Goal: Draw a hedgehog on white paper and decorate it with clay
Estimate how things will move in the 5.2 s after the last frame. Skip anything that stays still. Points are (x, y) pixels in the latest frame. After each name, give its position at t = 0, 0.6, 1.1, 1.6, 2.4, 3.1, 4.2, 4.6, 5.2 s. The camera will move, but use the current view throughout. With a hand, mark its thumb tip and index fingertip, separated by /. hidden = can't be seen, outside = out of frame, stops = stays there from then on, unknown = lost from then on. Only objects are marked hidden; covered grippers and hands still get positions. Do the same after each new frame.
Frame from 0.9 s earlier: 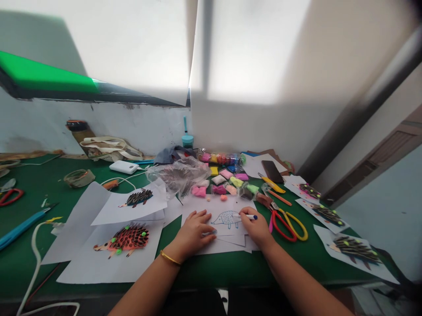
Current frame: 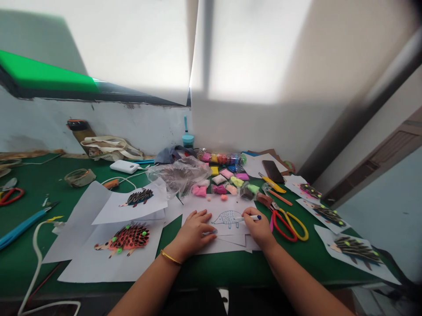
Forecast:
right hand: (246, 216)/(243, 219) (247, 211)/(244, 214) (245, 212)/(243, 215) (246, 214)/(244, 217) (250, 214)/(247, 219) (249, 217)/(247, 221) (248, 208)/(246, 211) stops

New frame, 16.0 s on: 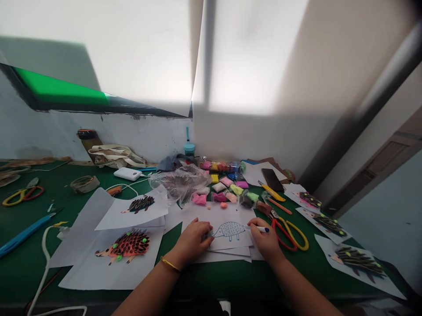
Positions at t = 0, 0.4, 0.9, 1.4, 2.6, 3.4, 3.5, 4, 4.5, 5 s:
white marker with blue end: (260, 229) (258, 230) (260, 229) (260, 229) (264, 228) (230, 231) (227, 231) (227, 232) stops
left hand: (212, 240)/(212, 236) (212, 239)/(212, 236) (212, 240)/(212, 237) (212, 239)/(212, 236) (212, 239)/(211, 238) (212, 233)/(212, 231) (212, 234)/(213, 230) (215, 235)/(217, 233) (213, 231)/(215, 226) (215, 234)/(217, 236)
right hand: (252, 224)/(249, 228) (252, 226)/(248, 229) (253, 226)/(250, 230) (252, 225)/(250, 230) (256, 223)/(253, 228) (231, 226)/(227, 230) (228, 228)/(225, 231) (233, 228)/(226, 231) (237, 228)/(229, 229) (237, 231)/(230, 232)

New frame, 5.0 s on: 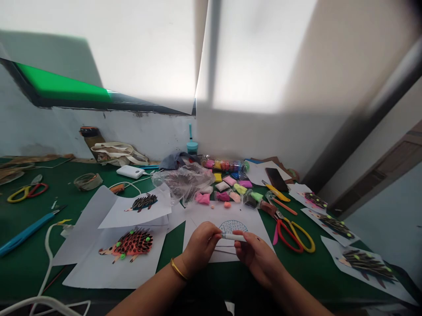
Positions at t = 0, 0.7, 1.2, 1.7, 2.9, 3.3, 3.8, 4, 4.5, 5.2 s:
white marker with blue end: (236, 238) (252, 224) (261, 215) stops
white paper with blue hedgehog outline: (232, 228) (232, 228) (232, 228) (232, 228) (232, 228) (232, 229) (231, 229) (231, 230) (232, 229) (224, 237)
left hand: (219, 235)/(221, 236) (212, 222)/(211, 227) (210, 207)/(211, 208) (215, 207)/(215, 206) (210, 209)/(211, 207) (214, 216)/(216, 217) (211, 215)/(213, 218) (211, 215)/(212, 218) (211, 215)/(212, 218) (210, 214)/(213, 215)
right hand: (242, 232)/(234, 232) (258, 215)/(252, 211) (246, 211)/(242, 208) (228, 207)/(225, 205) (245, 239)/(246, 210) (252, 251)/(251, 220) (250, 248)/(248, 221) (251, 247)/(248, 221) (251, 246)/(249, 221) (242, 208)/(241, 210)

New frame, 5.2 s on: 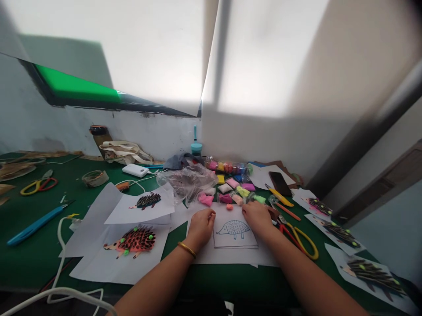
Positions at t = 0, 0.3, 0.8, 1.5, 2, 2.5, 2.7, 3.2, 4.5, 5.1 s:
small peach clay piece: (212, 213) (214, 214) (219, 218) (225, 222) (227, 224) stops
left hand: (214, 215)/(216, 216) (214, 216)/(216, 212) (222, 217)/(222, 222) (227, 223)/(226, 228) (229, 225)/(227, 229) (227, 223)/(227, 223) (228, 223)/(227, 225) (229, 227)/(230, 222) (229, 225)/(227, 227) (229, 225)/(228, 226)
right hand: (245, 211)/(244, 212) (245, 211)/(241, 207) (223, 224)/(221, 218) (226, 226)/(225, 225) (230, 225)/(228, 227) (232, 226)/(228, 224) (229, 228)/(227, 226) (230, 226)/(232, 230) (228, 229)/(227, 231) (228, 228)/(227, 231)

